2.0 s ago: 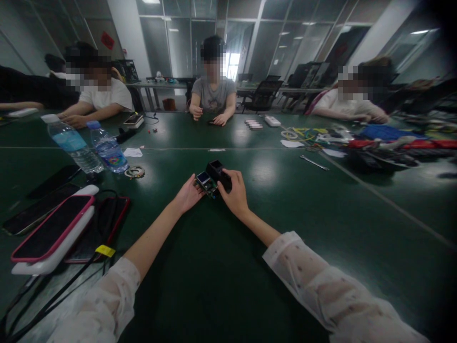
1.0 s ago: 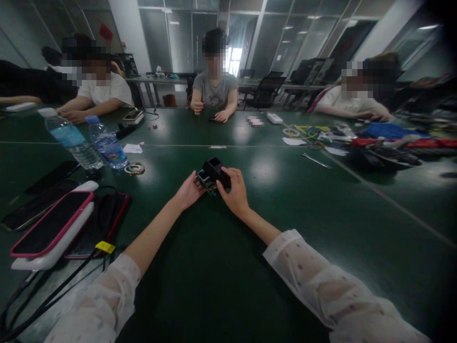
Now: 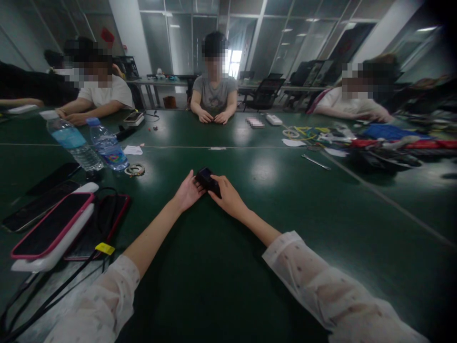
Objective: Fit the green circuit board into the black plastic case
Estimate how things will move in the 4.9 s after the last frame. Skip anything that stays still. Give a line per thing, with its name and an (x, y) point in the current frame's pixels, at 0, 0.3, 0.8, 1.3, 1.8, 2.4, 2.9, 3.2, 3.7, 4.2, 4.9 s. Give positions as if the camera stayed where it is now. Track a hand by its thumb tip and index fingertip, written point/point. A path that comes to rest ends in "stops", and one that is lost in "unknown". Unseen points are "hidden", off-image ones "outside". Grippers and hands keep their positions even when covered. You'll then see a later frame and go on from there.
green circuit board: (199, 183) (199, 182) (199, 182) (198, 182) (209, 182) stops
black plastic case: (208, 182) (209, 181) (209, 181) (208, 182) (230, 166) (223, 175) (222, 175) (221, 176) (221, 176) (221, 176) (219, 170)
right hand: (212, 192)/(210, 176) (212, 192)/(210, 176) (212, 192)/(212, 176) (212, 193)/(211, 176) (230, 176)/(237, 161) (228, 185)/(227, 170) (227, 186)/(227, 170) (226, 186)/(225, 171) (226, 184)/(225, 171) (226, 184)/(225, 171) (224, 181)/(227, 165)

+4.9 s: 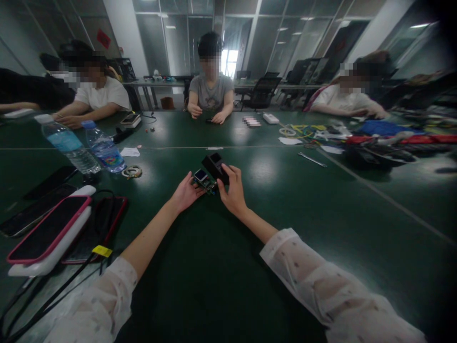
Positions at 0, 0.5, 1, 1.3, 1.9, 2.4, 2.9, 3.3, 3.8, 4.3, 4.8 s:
black plastic case: (216, 170) (205, 178) (204, 181) (204, 181) (204, 182) (204, 182) (205, 180) (215, 172) (222, 169) (221, 173) (220, 173)
right hand: (221, 180)/(223, 164) (211, 189)/(209, 174) (210, 192)/(205, 177) (210, 192)/(206, 177) (209, 192)/(206, 177) (210, 192)/(206, 177) (210, 191)/(206, 176) (217, 182)/(220, 165) (224, 177)/(227, 164) (222, 179)/(225, 168) (222, 179)/(224, 168)

